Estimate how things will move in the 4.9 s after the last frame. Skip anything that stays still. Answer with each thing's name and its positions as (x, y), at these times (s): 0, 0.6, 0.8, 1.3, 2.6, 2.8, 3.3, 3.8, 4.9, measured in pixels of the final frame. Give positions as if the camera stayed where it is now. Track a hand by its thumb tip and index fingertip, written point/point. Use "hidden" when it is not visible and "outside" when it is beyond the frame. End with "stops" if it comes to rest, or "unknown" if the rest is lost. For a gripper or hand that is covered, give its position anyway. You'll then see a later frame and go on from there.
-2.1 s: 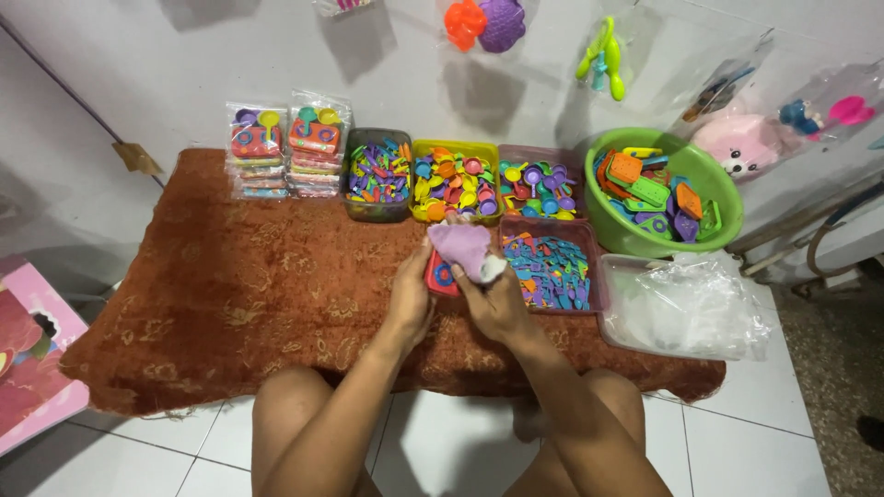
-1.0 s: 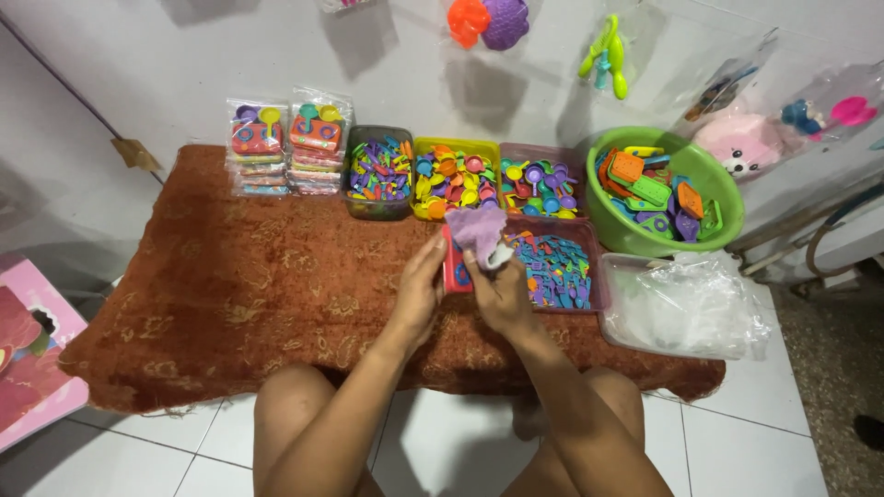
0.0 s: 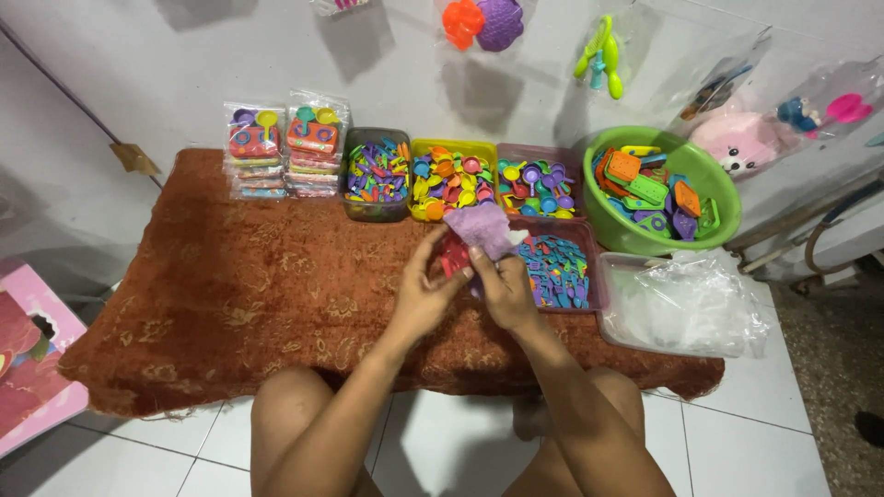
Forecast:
red toy stove: (454, 257) (440, 254) (448, 257) (445, 265) (433, 266) (436, 261) (432, 266) (427, 256) (412, 254)
purple and white cloth: (482, 232) (471, 247) (476, 242) (472, 244) (461, 246) (472, 239) (459, 252) (466, 242) (449, 262)
left hand: (474, 273)/(448, 226) (432, 237)/(433, 222) (436, 243)/(446, 229) (437, 247)/(452, 236) (410, 254)/(432, 244) (416, 249)/(436, 232) (412, 255)/(432, 247) (404, 236)/(432, 221) (375, 231)/(419, 216)
right hand: (476, 252)/(468, 288) (454, 258)/(457, 301) (455, 246)/(460, 295) (453, 257)/(438, 273) (449, 266)/(451, 243) (453, 256)/(458, 231) (447, 270)/(443, 237) (446, 264)/(444, 240) (436, 278)/(432, 266)

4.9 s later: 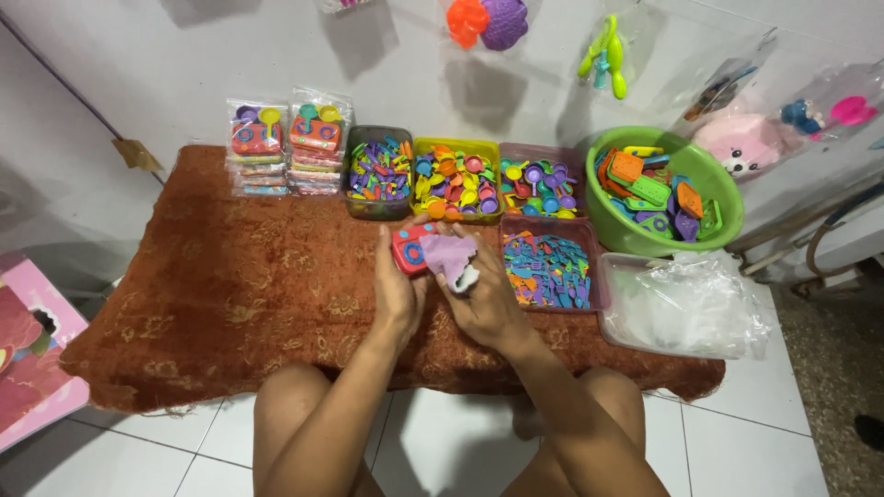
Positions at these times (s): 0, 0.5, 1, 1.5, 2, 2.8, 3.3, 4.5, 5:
red toy stove: (413, 250) (410, 248) (415, 241) (417, 256) (402, 239) (408, 238) (399, 253) (393, 257) (424, 264)
purple and white cloth: (450, 258) (439, 273) (440, 264) (445, 266) (453, 277) (422, 270) (427, 253) (423, 256) (437, 245)
left hand: (376, 226)/(421, 212) (374, 235)/(409, 219) (385, 228)/(424, 218) (404, 219)/(438, 216) (363, 223)/(392, 210) (380, 233)/(423, 229) (358, 231)/(403, 221) (360, 237)/(399, 229) (402, 245)/(422, 235)
right hand: (438, 274)/(434, 263) (418, 290)/(418, 281) (426, 280)/(425, 274) (437, 270)/(431, 256) (472, 266)/(476, 293) (446, 279)/(423, 260) (445, 268)/(431, 240) (434, 282)/(422, 243) (445, 266)/(424, 238)

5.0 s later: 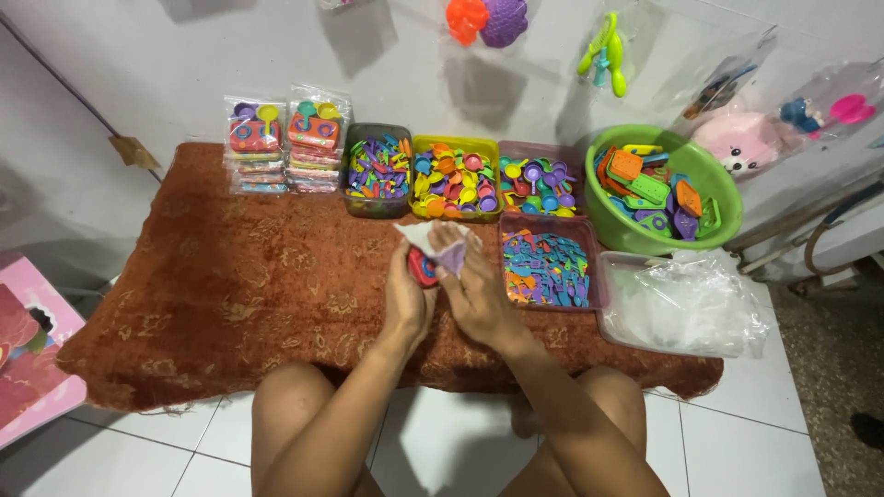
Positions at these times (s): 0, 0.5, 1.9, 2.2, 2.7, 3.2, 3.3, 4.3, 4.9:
red toy stove: (423, 264) hidden (409, 238) (405, 240) (399, 244) (416, 265) (420, 272) (419, 261) (411, 243)
purple and white cloth: (437, 244) (430, 252) (416, 269) (429, 273) (421, 261) (435, 266) (436, 265) (440, 257) (484, 253)
left hand: (401, 244)/(421, 234) (399, 220)/(424, 216) (359, 229)/(405, 218) (387, 235)/(415, 226) (346, 229)/(397, 210) (371, 230)/(423, 217) (377, 231)/(427, 221) (391, 235)/(422, 223) (388, 229)/(404, 214)
right hand: (444, 266)/(423, 238) (433, 273)/(422, 240) (421, 301)/(407, 264) (431, 292)/(415, 252) (428, 291)/(412, 250) (442, 269)/(423, 249) (445, 268)/(425, 256) (438, 272)/(420, 248) (508, 231)/(481, 249)

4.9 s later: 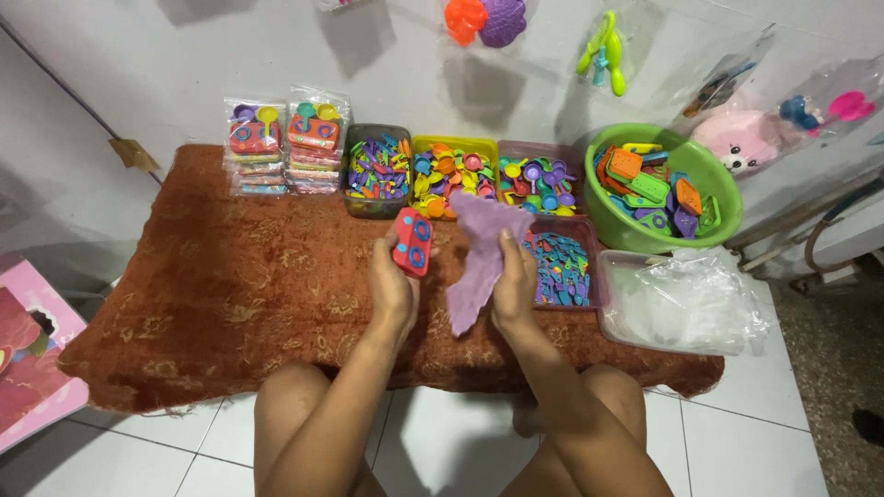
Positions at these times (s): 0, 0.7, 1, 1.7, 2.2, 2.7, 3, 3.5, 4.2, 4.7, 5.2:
red toy stove: (412, 242) (432, 258) (448, 261) (448, 236) (438, 236) (430, 231) (415, 225) (402, 242) (427, 270) (436, 258) (449, 256)
purple and white cloth: (483, 251) (449, 249) (462, 250) (475, 240) (471, 246) (459, 248) (451, 243) (475, 265) (434, 237) (466, 259) (465, 225)
left hand: (388, 228)/(404, 214) (433, 246)/(441, 223) (453, 259)/(446, 225) (457, 257)/(449, 216) (449, 251)/(442, 217) (447, 246)/(428, 210) (430, 239)/(403, 199) (401, 211)/(381, 202) (405, 225)/(436, 236) (413, 230)/(438, 235) (440, 217)/(455, 251)
right hand: (507, 228)/(481, 247) (443, 253)/(450, 284) (450, 251)/(459, 285) (467, 238)/(477, 281) (452, 240)/(472, 285) (451, 250)/(455, 279) (442, 254)/(457, 285) (492, 232)/(492, 238) (434, 267)/(421, 241) (474, 233)/(455, 235) (465, 256)/(460, 220)

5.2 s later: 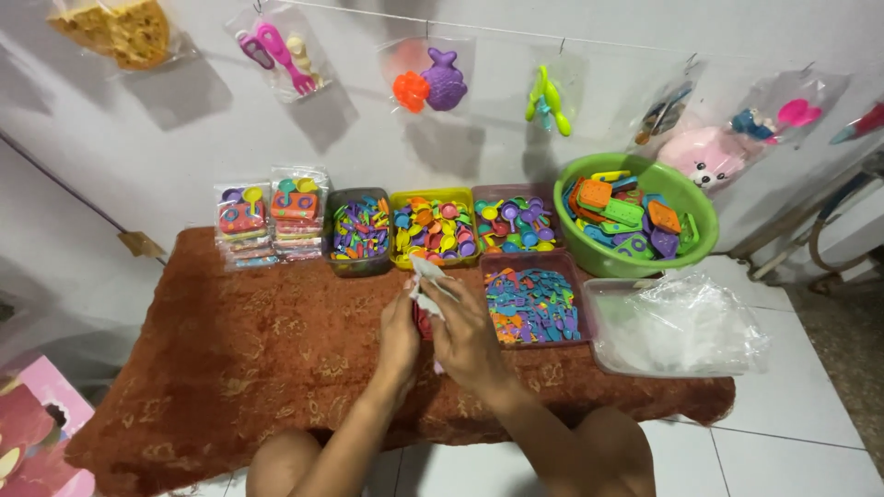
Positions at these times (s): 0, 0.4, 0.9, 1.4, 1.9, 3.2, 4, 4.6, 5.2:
red toy stove: (423, 315) (436, 293) (424, 294) (416, 295) (407, 293) (414, 300) (421, 300) (409, 293) (410, 295)
purple and white cloth: (428, 286) (449, 269) (449, 299) (434, 299) (418, 288) (441, 314) (430, 319) (428, 340) (420, 303)
left hand: (409, 280)/(428, 309) (418, 261)/(436, 282) (403, 268)/(422, 290) (398, 266)/(419, 290) (382, 267)/(402, 294) (399, 264)/(416, 300) (403, 276)/(419, 299) (386, 271)/(408, 289) (393, 273)/(415, 293)
right hand: (433, 314)/(422, 282) (456, 283)/(442, 268) (456, 283)/(436, 276) (435, 285)/(424, 277) (423, 307)/(404, 292) (429, 295)/(431, 292) (425, 310)/(413, 301) (439, 294)/(431, 287) (419, 315)/(402, 306)

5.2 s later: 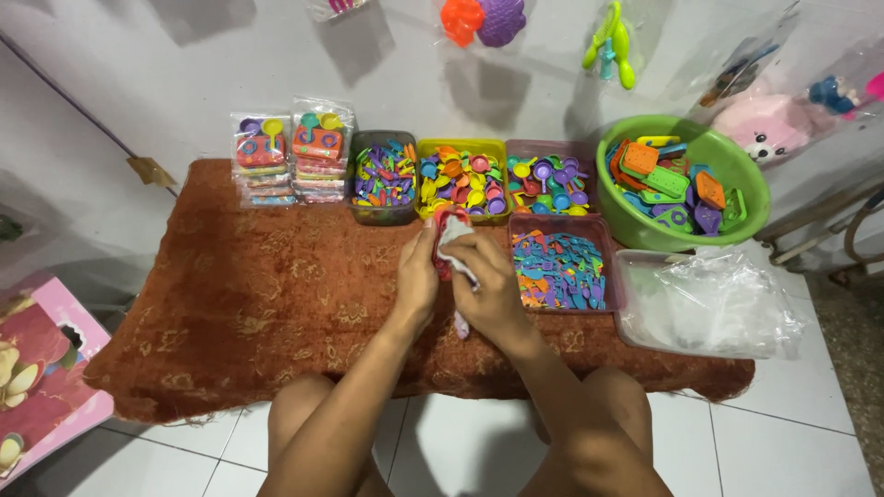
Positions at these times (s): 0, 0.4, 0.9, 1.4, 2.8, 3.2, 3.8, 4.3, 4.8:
red toy stove: (446, 242) (439, 241) (435, 237) (429, 235) (424, 236) (443, 248) (437, 242) (447, 250) (455, 254)
purple and white cloth: (457, 251) (454, 252) (443, 258) (444, 264) (456, 267) (461, 270) (462, 272) (464, 252) (472, 288)
left hand: (430, 217)/(451, 240) (416, 218)/(437, 236) (416, 202)/(438, 222) (407, 205)/(432, 212) (400, 213)/(420, 219) (427, 215)/(449, 234) (419, 218)/(438, 227) (438, 215)/(456, 235) (452, 230)/(472, 239)
right hand: (454, 264)/(438, 252) (450, 266)/(437, 257) (451, 274)/(428, 265) (447, 277)/(431, 274) (471, 243)/(464, 238) (458, 252)/(453, 244) (456, 265)/(445, 258) (463, 246)/(454, 236) (467, 239)/(467, 233)

